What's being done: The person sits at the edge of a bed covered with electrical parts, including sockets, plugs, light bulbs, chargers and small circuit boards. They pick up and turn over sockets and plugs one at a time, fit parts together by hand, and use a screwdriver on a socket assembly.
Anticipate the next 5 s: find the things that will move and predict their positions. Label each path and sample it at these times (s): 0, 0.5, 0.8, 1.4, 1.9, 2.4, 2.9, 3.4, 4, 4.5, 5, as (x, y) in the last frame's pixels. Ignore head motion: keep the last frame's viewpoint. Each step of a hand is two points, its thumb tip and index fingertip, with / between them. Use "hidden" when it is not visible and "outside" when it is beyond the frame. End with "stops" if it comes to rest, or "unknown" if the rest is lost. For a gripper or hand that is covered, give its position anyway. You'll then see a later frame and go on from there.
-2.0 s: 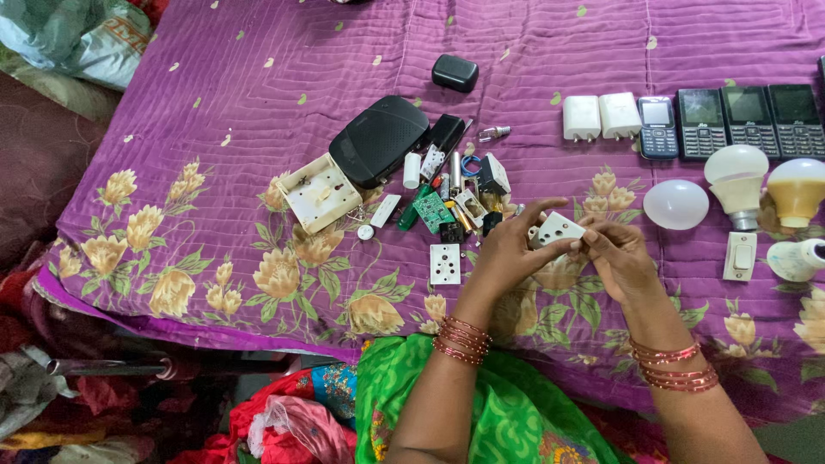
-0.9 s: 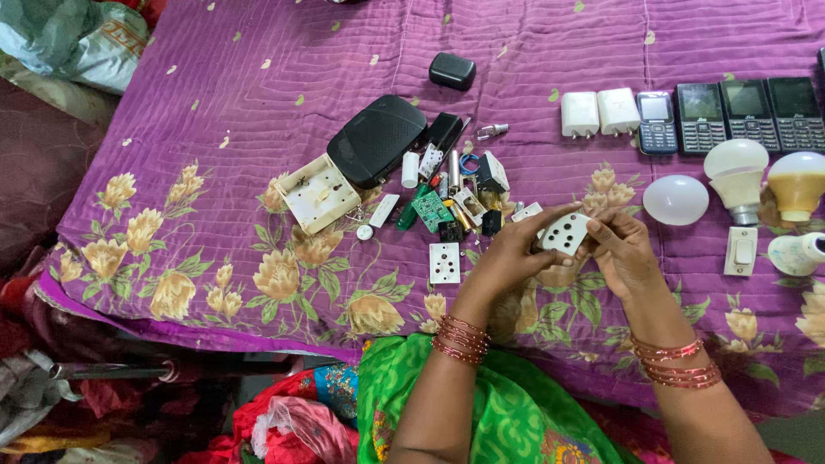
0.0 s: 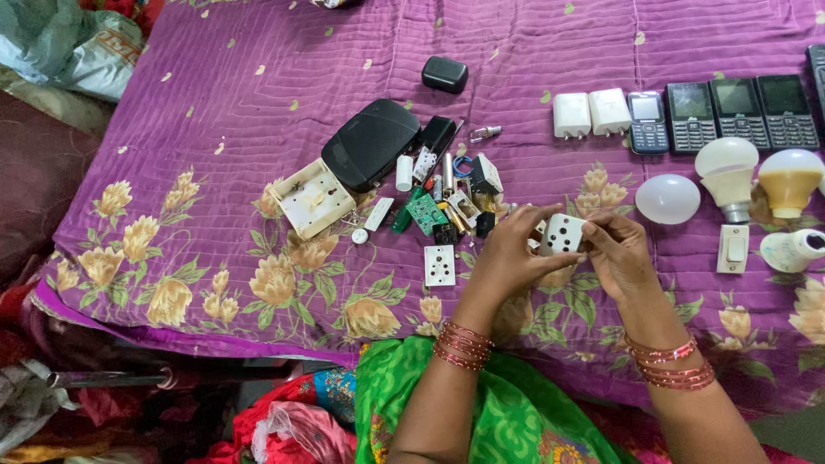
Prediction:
white socket with black back: (562, 235) (543, 212) (555, 215) (547, 214) (549, 215) (548, 214) (550, 213) (541, 209) (555, 222) (559, 218) (548, 211)
left hand: (582, 260)/(560, 205) (544, 230)/(540, 182) (554, 241)/(556, 191) (545, 230)/(547, 184) (547, 226)/(550, 185) (552, 235)/(550, 188) (553, 228)/(546, 186) (545, 224)/(541, 181) (553, 230)/(553, 195) (557, 242)/(559, 192) (539, 225)/(537, 184)
right hand: (590, 229)/(589, 224) (583, 231)/(585, 208) (575, 232)/(576, 216) (571, 230)/(573, 218) (574, 230)/(575, 220) (571, 225)/(569, 218) (567, 233)/(567, 222) (584, 220)/(582, 210) (571, 224)/(564, 226) (579, 222)/(574, 205) (566, 224)/(569, 213)

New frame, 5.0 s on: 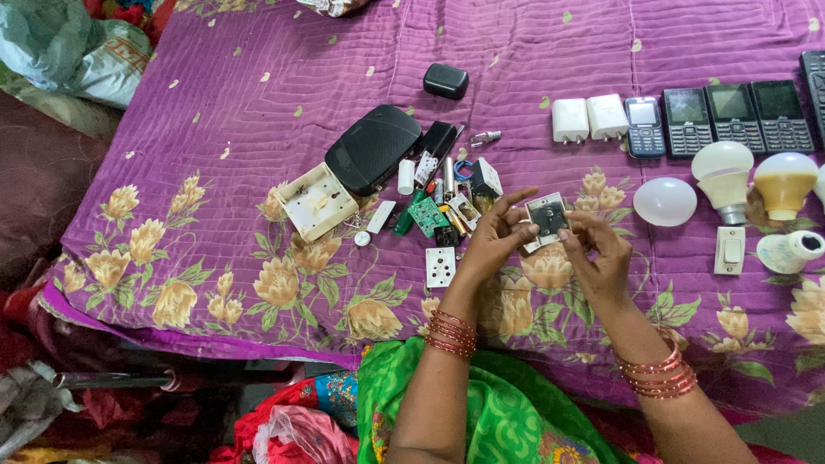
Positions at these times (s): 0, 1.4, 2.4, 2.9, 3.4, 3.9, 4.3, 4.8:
white socket with black back: (547, 217) (442, 185) (467, 191) (465, 195) (470, 197) (471, 199) (468, 199) (475, 202)
yellow screwdriver: hidden hidden (508, 218) (534, 228) (508, 234) (506, 239) (505, 237) (514, 242)
left hand: (538, 230)/(535, 191) (433, 200)/(426, 183) (467, 204)/(451, 183) (466, 206)/(448, 180) (471, 210)/(453, 181) (473, 211)/(456, 182) (470, 210)/(462, 187) (470, 210)/(466, 189)
right hand: (564, 230)/(567, 219) (528, 266)/(525, 246) (516, 234)/(520, 229) (551, 246)/(551, 240) (524, 259)/(523, 247) (518, 264)/(513, 256) (516, 260)/(515, 252) (514, 252)/(519, 238)

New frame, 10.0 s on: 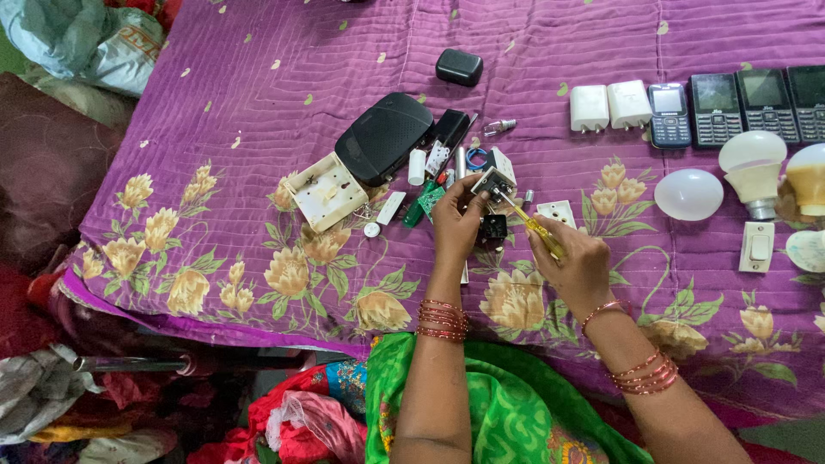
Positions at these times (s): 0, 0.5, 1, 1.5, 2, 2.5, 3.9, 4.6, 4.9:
white socket with black back: (494, 184) (492, 189) (493, 188) (491, 188) (519, 199) (529, 207) (532, 206) (419, 183) (424, 183)
yellow screwdriver: (532, 224) (534, 226) (534, 229) (533, 230) (591, 231) (576, 239) (585, 228) (513, 262) (535, 258)
left hand: (486, 194)/(484, 177) (491, 197)/(491, 183) (494, 199)/(491, 185) (485, 194)/(482, 183) (510, 195)/(504, 176) (526, 206)/(515, 183) (522, 201)/(515, 181) (410, 199)/(398, 177) (416, 196)/(405, 178)
right hand: (529, 233)/(535, 218) (530, 233)/(537, 222) (530, 236)/(535, 225) (531, 233)/(535, 223) (558, 220)/(566, 228) (551, 223)/(550, 221) (557, 225)/(559, 219) (516, 264)/(521, 262) (517, 251)/(530, 257)

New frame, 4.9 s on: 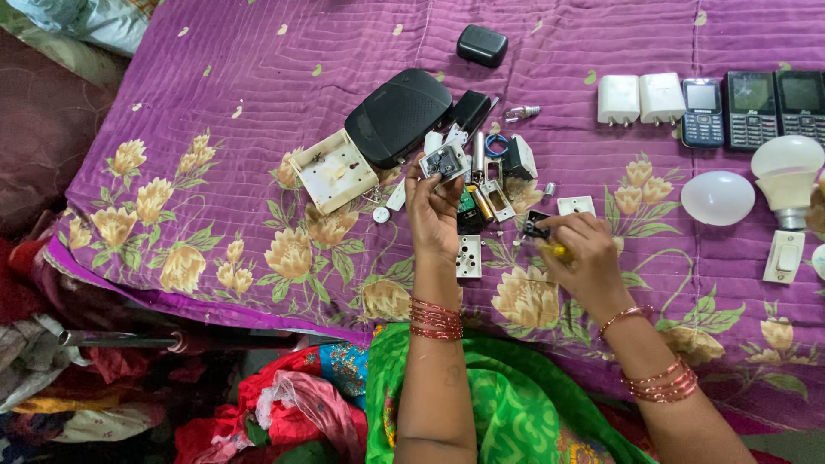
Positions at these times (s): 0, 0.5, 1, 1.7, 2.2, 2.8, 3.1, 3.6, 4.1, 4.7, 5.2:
white socket with black back: (443, 162) (451, 156) (459, 148) (460, 153) (435, 172) (427, 177) (426, 186) (402, 182) (431, 180) (447, 183) (414, 198)
yellow screwdriver: (557, 250) (590, 227) (674, 224) (632, 199) (622, 171) (590, 138) (591, 148) (501, 211) (505, 188) (510, 179) (529, 174)
white socket faceplate: (576, 211) (579, 211) (630, 200) (592, 220) stops
small black socket housing: (538, 224) (517, 234) stops
black and white plug: (520, 159) (520, 159) (520, 159) (520, 159) (520, 159) (559, 160) (567, 167) stops
left hand: (435, 176)/(423, 155) (447, 171)/(431, 150) (452, 164)/(434, 140) (460, 170)/(428, 142) (433, 179)/(409, 161) (418, 186)/(403, 170) (411, 190)/(404, 174) (386, 193)/(381, 175) (419, 191)/(406, 173) (429, 193)/(423, 166) (387, 191)/(399, 174)
right hand: (537, 242)/(552, 249) (565, 223)/(578, 231) (631, 208)/(630, 220) (614, 191)/(618, 205) (592, 171)/(596, 180) (555, 146)/(549, 145) (557, 145)/(556, 154) (494, 213)/(502, 209) (511, 197)/(521, 190) (513, 186)/(513, 172) (519, 177)/(526, 172)

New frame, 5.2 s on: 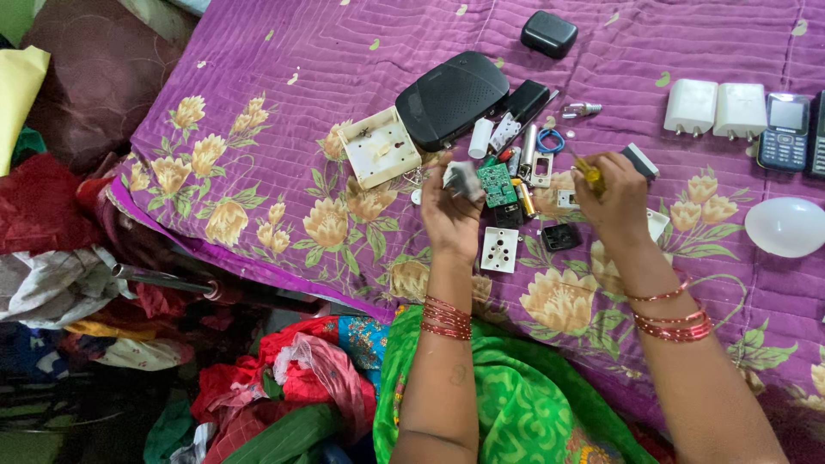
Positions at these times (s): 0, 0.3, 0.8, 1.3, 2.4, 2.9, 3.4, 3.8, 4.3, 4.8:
white socket with black back: (463, 182) (448, 194) (423, 202) (426, 206) (523, 234) (485, 206) (512, 219) (532, 232) stops
yellow screwdriver: (588, 171) (590, 172) (603, 181) (509, 289) (652, 194) (564, 173) (648, 179) (639, 177) stops
white socket faceplate: (499, 249) (499, 249) (499, 249) (498, 254) (580, 191) (507, 154) (551, 184) (578, 204) stops
left hand: (436, 171)/(451, 156) (412, 176)/(452, 153) (391, 189)/(415, 170) (396, 191)/(420, 177) (551, 206)/(549, 190) (479, 172)/(482, 163) (519, 183)/(523, 169) (546, 194)/(542, 185) (550, 199)/(554, 185) (552, 199)/(553, 183)
right hand: (576, 172)/(585, 168) (576, 173)/(586, 170) (591, 175)/(596, 177) (509, 297)/(522, 267) (593, 196)/(617, 209) (569, 188)/(574, 177) (590, 183)/(609, 192) (584, 188)/(611, 196) (584, 193)/(609, 198) (585, 198)/(610, 199)

